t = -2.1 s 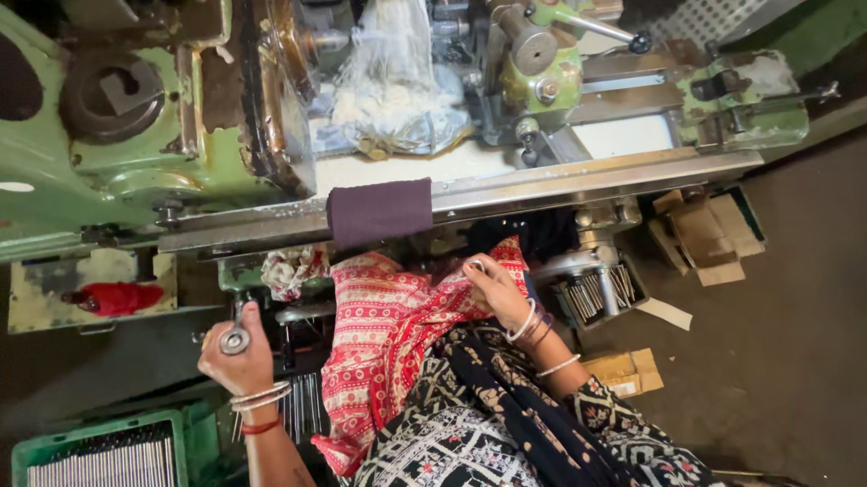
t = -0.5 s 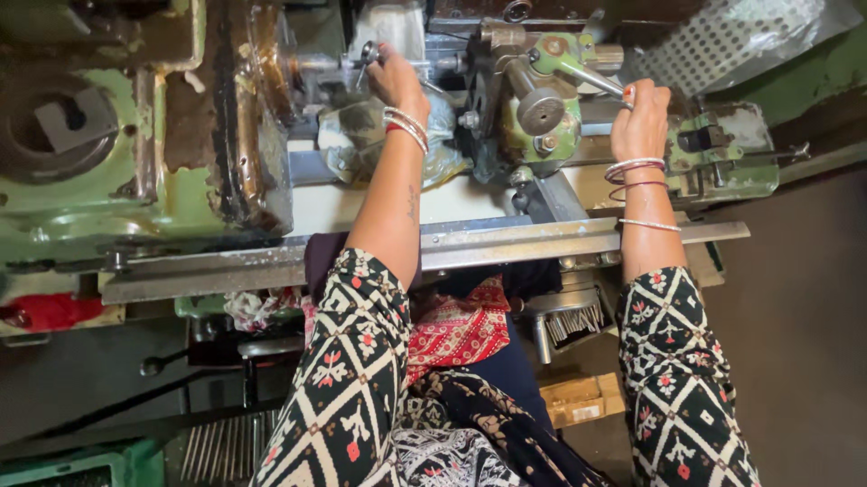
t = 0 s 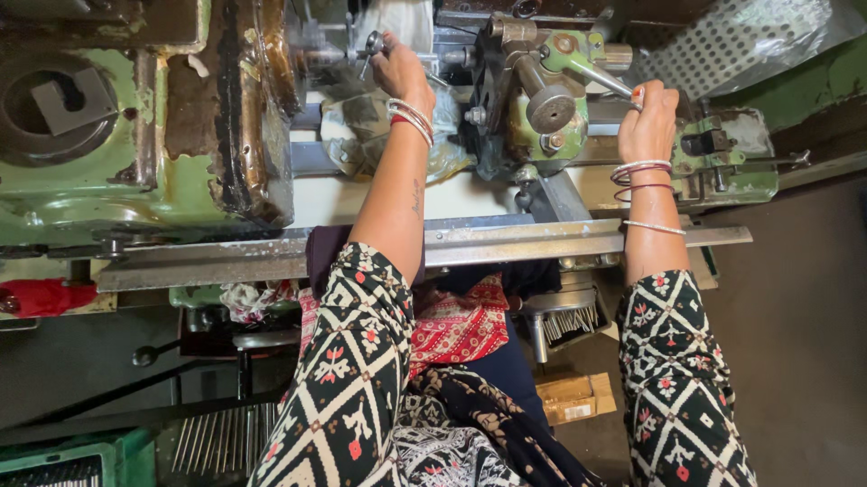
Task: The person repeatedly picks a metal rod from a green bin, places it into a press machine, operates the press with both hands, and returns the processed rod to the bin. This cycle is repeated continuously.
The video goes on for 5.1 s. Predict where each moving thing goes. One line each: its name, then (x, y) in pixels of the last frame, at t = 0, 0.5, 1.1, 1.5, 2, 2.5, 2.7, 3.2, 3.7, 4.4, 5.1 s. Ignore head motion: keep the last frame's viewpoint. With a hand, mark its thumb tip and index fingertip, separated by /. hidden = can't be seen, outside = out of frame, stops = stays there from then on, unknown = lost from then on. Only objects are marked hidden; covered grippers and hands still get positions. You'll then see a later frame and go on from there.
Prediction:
steel rod: (436, 80) (436, 83) (419, 86) (409, 89) (401, 59) (402, 64) (402, 64) (402, 64) hidden hidden hidden
steel rod: (425, 57) (425, 57) (415, 61) (400, 72) (406, 81) (321, 139) (278, 169) (136, 266) (177, 449) (151, 455) outside
metal drive dog clamp: (375, 43) (373, 43) (367, 42) (358, 61) (350, 53) (344, 58) (344, 58) hidden hidden hidden hidden
metal drive dog clamp: (352, 55) (352, 55) (353, 51) hidden hidden hidden hidden (119, 242) (207, 395) (222, 371) (284, 337)
small hex key: hidden hidden hidden hidden hidden hidden hidden (533, 284) (237, 375) hidden hidden
left hand: (381, 27)/(393, 39) (378, 25)/(389, 36) (372, 13)/(387, 23) (362, 34)/(378, 45) (344, 22)/(363, 23) (405, 39)/(398, 46) (439, 85)/(427, 73) (145, 260)/(109, 250) (218, 390)/(186, 391) (238, 384)/(239, 373) (203, 451)/(194, 441)
right hand: (640, 108)/(640, 93) (641, 107)/(641, 90) (637, 99)/(641, 93) (642, 92)/(643, 86) (624, 128)/(629, 117) (831, 213)/(828, 200) (639, 243)/(641, 241) (529, 287)/(528, 275) (234, 356)/(236, 367) (239, 354)/(236, 347) (297, 331)/(300, 334)

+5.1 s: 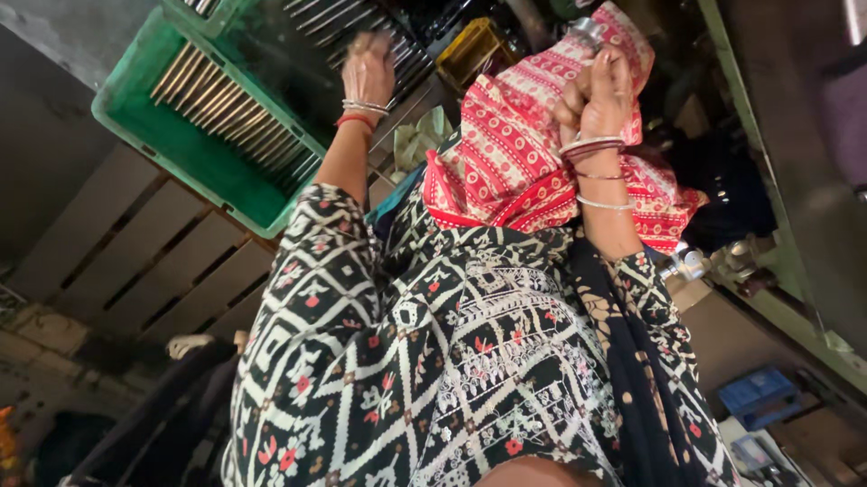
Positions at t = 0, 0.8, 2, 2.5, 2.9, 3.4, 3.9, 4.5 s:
steel rod: hidden hidden outside outside (517, 39) (472, 114) (641, 97) outside
metal drive dog clamp: (585, 32) hidden outside outside (523, 13) (453, 96) (601, 85) outside
small hex key: hidden hidden hidden (517, 14) hidden hidden hidden outside
left hand: (390, 31)/(389, 11) (243, 57)/(240, 53) outside outside (540, 57)/(549, 8) (510, 99)/(480, 101) outside outside
right hand: (609, 45)/(600, 50) (605, 56)/(598, 57) (548, 1)/(530, 9) outside (523, 8)/(500, 28) (458, 82)/(475, 130) (626, 134)/(607, 126) outside

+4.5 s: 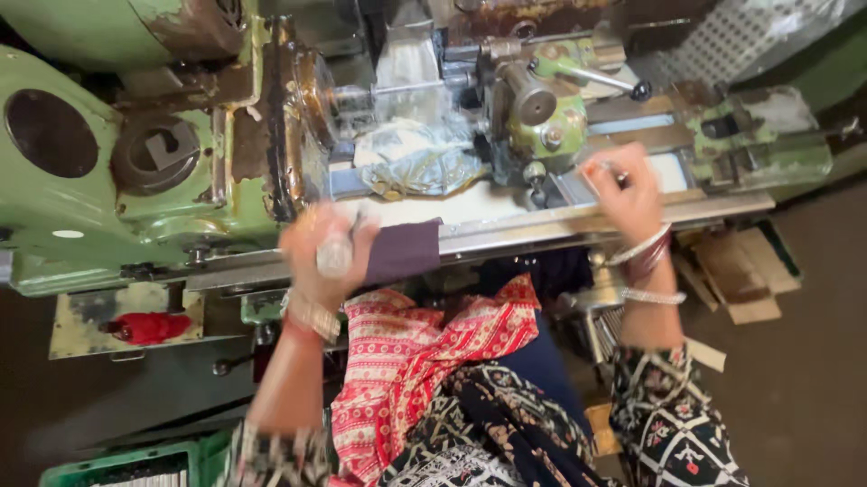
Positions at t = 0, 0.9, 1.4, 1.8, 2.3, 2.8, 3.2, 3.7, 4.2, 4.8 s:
steel rod: (406, 88) (406, 88) (406, 88) (406, 88) (406, 88) (406, 88) (415, 75) (406, 82) (411, 101) (412, 112)
steel rod: (349, 233) (449, 114) (447, 103) (449, 102) (448, 102) (444, 98) (433, 106) (420, 115) (415, 91) (402, 93)
metal drive dog clamp: (333, 254) (401, 83) (396, 78) (395, 75) (394, 77) (393, 75) (383, 73) (378, 100) (375, 93) (365, 96)
left hand: (371, 218)/(351, 236) (404, 71)/(408, 79) (403, 68)/(409, 80) (402, 65)/(411, 74) (401, 66)/(408, 77) (402, 61)/(414, 71) (394, 56)/(399, 64) (377, 72)/(384, 76) (371, 75)/(383, 73) (445, 136)/(425, 124)
right hand: (595, 165)/(592, 167) (641, 93)/(641, 88) (646, 92)/(646, 85) (651, 89)/(649, 86) (655, 89)/(652, 87) (655, 94)/(652, 87) (635, 113)/(641, 107) (652, 89)/(651, 84) (638, 116)/(639, 93) (779, 238)/(785, 230)

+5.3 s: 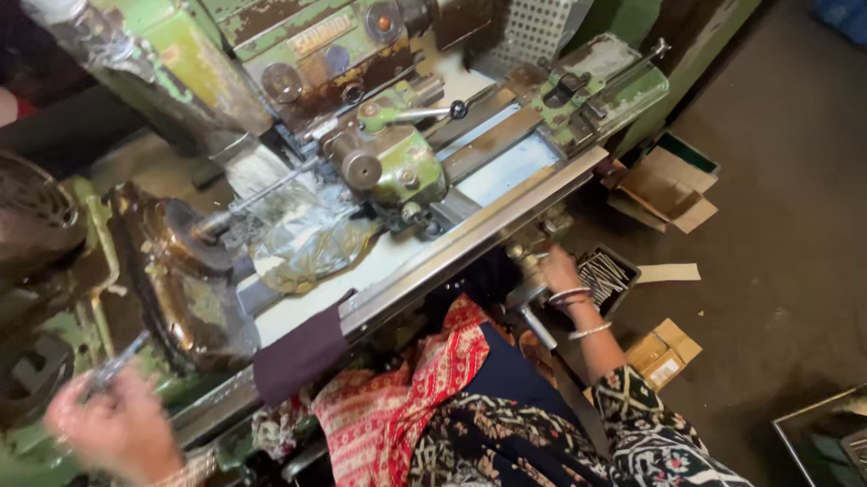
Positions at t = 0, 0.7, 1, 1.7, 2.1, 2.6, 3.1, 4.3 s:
steel rod: (119, 361) outside outside (328, 485) outside hidden hidden hidden
metal drive dog clamp: (92, 386) outside outside (293, 399) (310, 420) (302, 437) (316, 413) (322, 449)
left hand: (141, 354)/(113, 379) outside outside outside outside outside outside outside
right hand: (539, 251)/(540, 243) (275, 483)/outside outside (311, 393)/(314, 393) (326, 417)/(337, 414) (312, 425)/(316, 423) (329, 403)/(334, 401) (316, 448)/(322, 457)

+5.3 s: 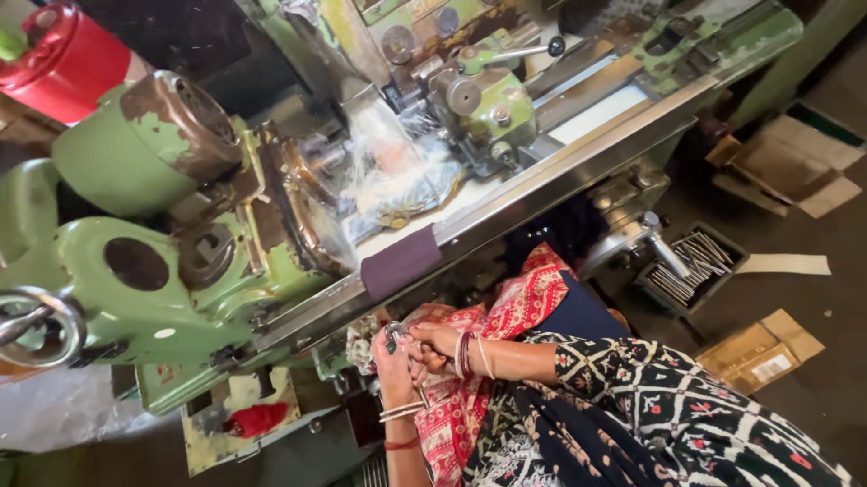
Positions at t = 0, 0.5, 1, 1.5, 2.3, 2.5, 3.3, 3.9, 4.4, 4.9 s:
ball-knob tailstock lever: (518, 53) (518, 53) (518, 53) (518, 53) (529, 56) (529, 54) (536, 49) stops
steel rod: (409, 371) (410, 330) (432, 340) (326, 116) (417, 132) (418, 131) (415, 127) (417, 125) (412, 130) (406, 135)
metal drive dog clamp: (394, 334) (409, 325) (436, 340) (327, 139) (375, 138) (374, 138) (374, 132) (375, 130) (367, 136) (371, 149)
left hand: (401, 339)/(397, 329) (418, 318)/(396, 312) (441, 322)/(431, 340) (348, 110)/(361, 128) (370, 120)/(386, 122) (367, 120)/(382, 123) (370, 118)/(381, 120) (371, 117)/(381, 119) (360, 115)/(373, 115) (364, 129)/(376, 135)
right hand: (409, 327)/(410, 335) (414, 308)/(418, 315) (446, 328)/(466, 352) (522, 115)/(527, 115) (569, 46)/(566, 41) (571, 47)/(569, 40) (580, 43)/(576, 33) (581, 40)/(577, 32) (577, 51)/(579, 46) (581, 49)/(583, 44)

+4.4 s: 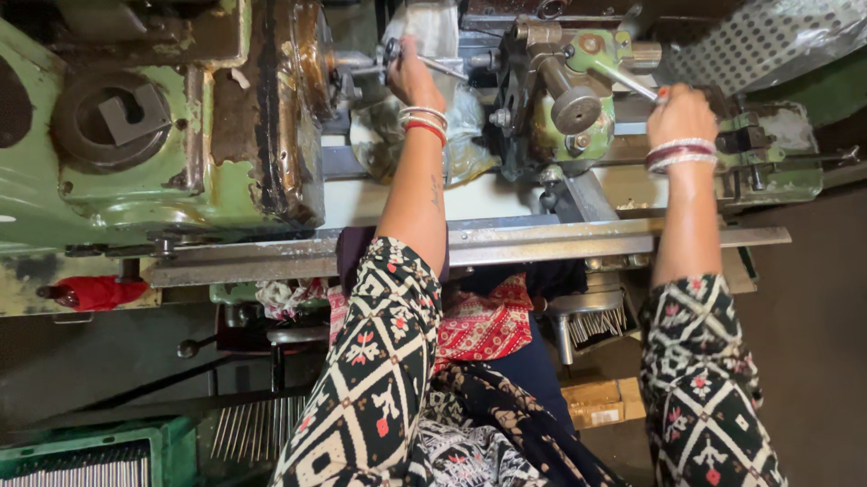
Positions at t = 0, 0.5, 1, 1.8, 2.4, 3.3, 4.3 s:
steel rod: (439, 66) (429, 75) (425, 66) (436, 86) (435, 82) (398, 90) (155, 401)
steel rod: (455, 82) (446, 84) (436, 86) (433, 69) (433, 64) (419, 59) (419, 59)
metal drive dog clamp: (393, 50) (387, 66) (384, 59) (386, 60) (383, 60) (374, 64) hidden
metal drive dog clamp: (382, 61) hidden hidden hidden hidden hidden (155, 387)
small hex key: hidden hidden hidden hidden hidden outside (432, 307)
left hand: (400, 20)/(413, 27) (394, 39)/(402, 52) (380, 28)/(399, 38) (379, 34)/(402, 33) (377, 38)/(402, 36) (452, 65)/(431, 70) (166, 356)/(142, 361)
right hand: (663, 103)/(665, 98) (665, 103)/(670, 97) (673, 96)/(678, 87) (673, 90)/(677, 89) (675, 86)/(679, 86) (862, 194)/outside (440, 313)/(435, 306)

